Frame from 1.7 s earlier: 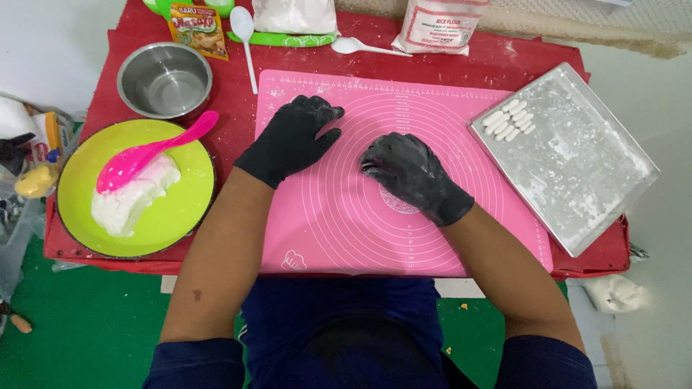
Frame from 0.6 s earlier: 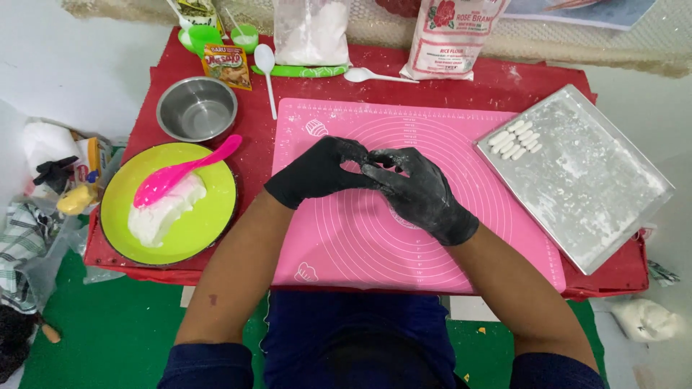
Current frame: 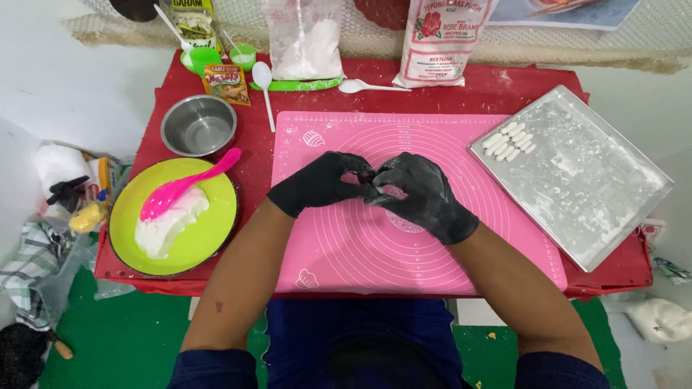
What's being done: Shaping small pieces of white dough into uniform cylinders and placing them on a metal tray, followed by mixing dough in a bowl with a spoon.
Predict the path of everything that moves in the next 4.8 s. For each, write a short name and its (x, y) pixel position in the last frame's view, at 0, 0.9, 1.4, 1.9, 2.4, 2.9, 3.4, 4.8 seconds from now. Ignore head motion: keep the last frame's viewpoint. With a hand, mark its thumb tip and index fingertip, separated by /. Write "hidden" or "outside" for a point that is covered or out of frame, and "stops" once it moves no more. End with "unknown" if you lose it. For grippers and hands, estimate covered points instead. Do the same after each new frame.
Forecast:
left hand: (373, 192)/(373, 185) (364, 164)/(365, 162) (359, 161)/(356, 159) (359, 162)/(355, 160) (361, 161)/(355, 161) (359, 161)/(353, 163) (358, 162)/(352, 164) (372, 197)/(370, 190)

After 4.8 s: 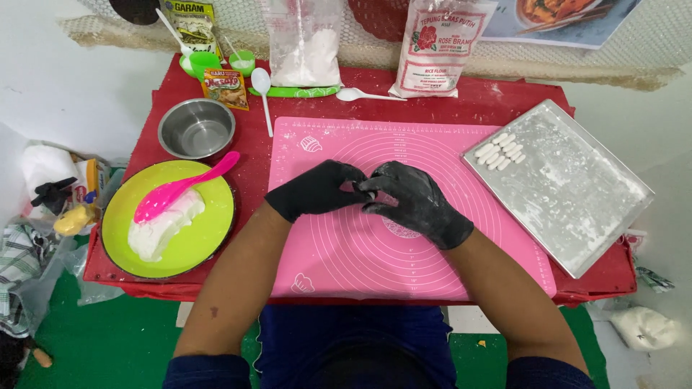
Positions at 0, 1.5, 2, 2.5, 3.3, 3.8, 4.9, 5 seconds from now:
left hand: (370, 201)/(367, 194) (371, 197)/(374, 200) (372, 190)/(370, 188) (364, 173)/(365, 167) (363, 178)/(365, 168) (365, 177)/(366, 169) (345, 168)/(345, 153) (345, 168)/(344, 151)
right hand: (362, 210)/(363, 189) (367, 199)/(372, 189) (365, 203)/(370, 190) (363, 205)/(363, 188) (367, 202)/(360, 194) (368, 199)/(360, 191) (360, 233)/(359, 187) (347, 216)/(349, 167)

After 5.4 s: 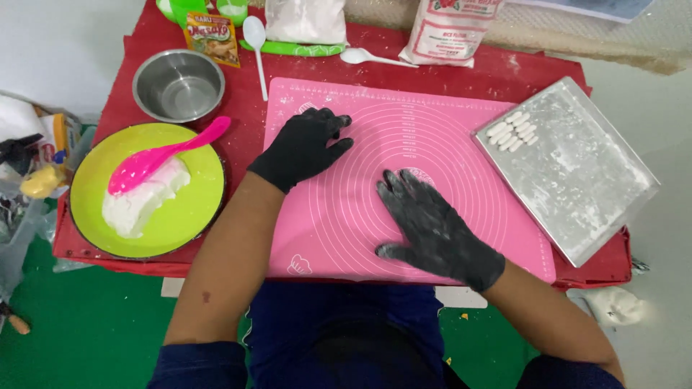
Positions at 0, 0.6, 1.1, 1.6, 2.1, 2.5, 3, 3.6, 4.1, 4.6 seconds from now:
small white dough cylinder: hidden hidden (387, 187) (365, 156) (397, 200) (385, 187) (372, 173) (387, 203) (378, 171) (385, 197)
right hand: (373, 255)/(375, 191) (339, 179)/(344, 126) (385, 250)/(386, 186) (345, 178)/(351, 118) (399, 262)/(393, 201) (375, 240)/(374, 176) (364, 216)/(362, 154) (387, 261)/(385, 195) (369, 179)/(365, 128) (393, 261)/(388, 196)

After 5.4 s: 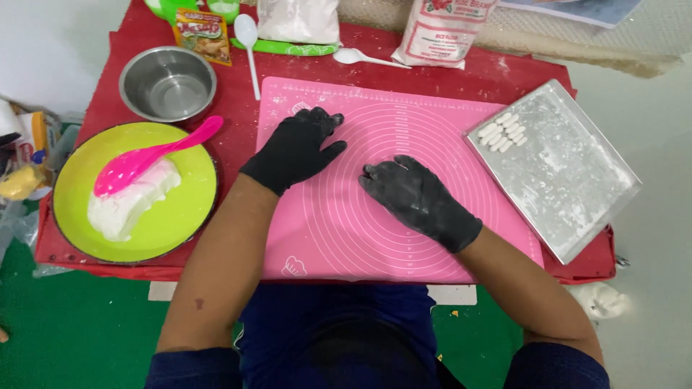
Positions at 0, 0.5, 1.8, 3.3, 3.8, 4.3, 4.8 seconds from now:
small white dough cylinder: (367, 174) (466, 146) (511, 150) hidden (512, 151) stops
left hand: (342, 144)/(341, 116) (342, 144)/(342, 118) (344, 145)/(341, 117) (342, 143)/(341, 118) (348, 125)/(345, 112) (234, 119)/(220, 73) (69, 187)/(66, 186)
right hand: (380, 205)/(364, 188) (455, 161)/(465, 137) (524, 151)/(520, 140) (507, 129)/(509, 122) (358, 153)/(358, 143) stops

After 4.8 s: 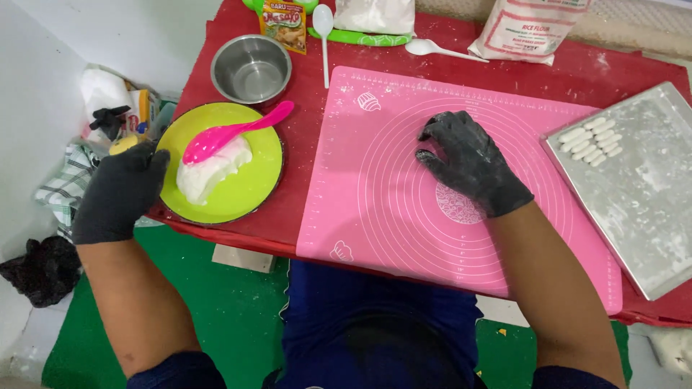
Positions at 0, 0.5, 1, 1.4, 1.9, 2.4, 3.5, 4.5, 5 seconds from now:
lime green bowl: (218, 163) (237, 174) (404, 149) (387, 159) stops
pink plastic spoon: (235, 131) (257, 136) (436, 130) (416, 143) (447, 155) (457, 162) (471, 159) (445, 169) (459, 159)
large white dough lump: (213, 170) (230, 179) (393, 149) (379, 159) (380, 150) stops
left hand: (164, 154)/(162, 153) (174, 151)/(178, 166) (365, 101)/(360, 104) (358, 114)/(355, 111) (361, 110)/(363, 112) (361, 112)/(363, 112) (361, 109)/(367, 104) stops
right hand: (419, 151)/(423, 142) (421, 149)/(422, 145) (589, 87)/(565, 53) (418, 164)/(419, 140) (444, 162)/(429, 143) (441, 182)/(418, 157) (443, 173)/(431, 146) (417, 183)/(406, 162) (428, 162)/(418, 149)

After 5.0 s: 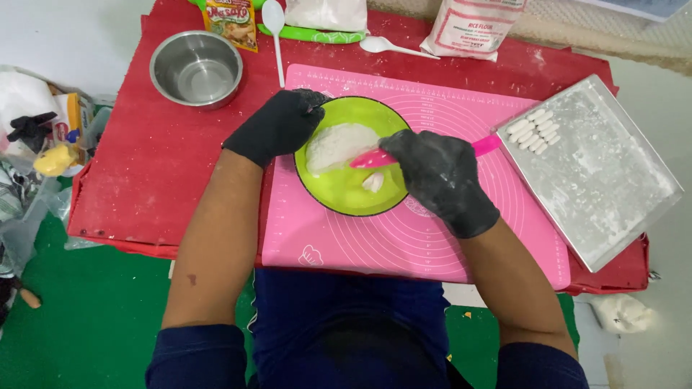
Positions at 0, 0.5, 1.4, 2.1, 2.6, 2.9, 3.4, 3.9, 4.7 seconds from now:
pink plastic spoon: (422, 151) (420, 154) (440, 150) (443, 136) (443, 141) (436, 143) (397, 162) (394, 161) (377, 166)
left hand: (323, 106)/(325, 101) (323, 103)/(327, 104) (326, 103)/(329, 102) (323, 104)/(324, 105) (323, 102)/(324, 107) (320, 101)/(324, 107) (321, 104)/(318, 115) stops
right hand: (393, 156)/(382, 143) (390, 164)/(389, 143) (407, 163)/(412, 146) (411, 142)/(412, 115) (412, 149)/(397, 135) (401, 155)/(395, 138) (374, 173)/(359, 152) (368, 176)/(356, 156) (358, 175)/(343, 155)

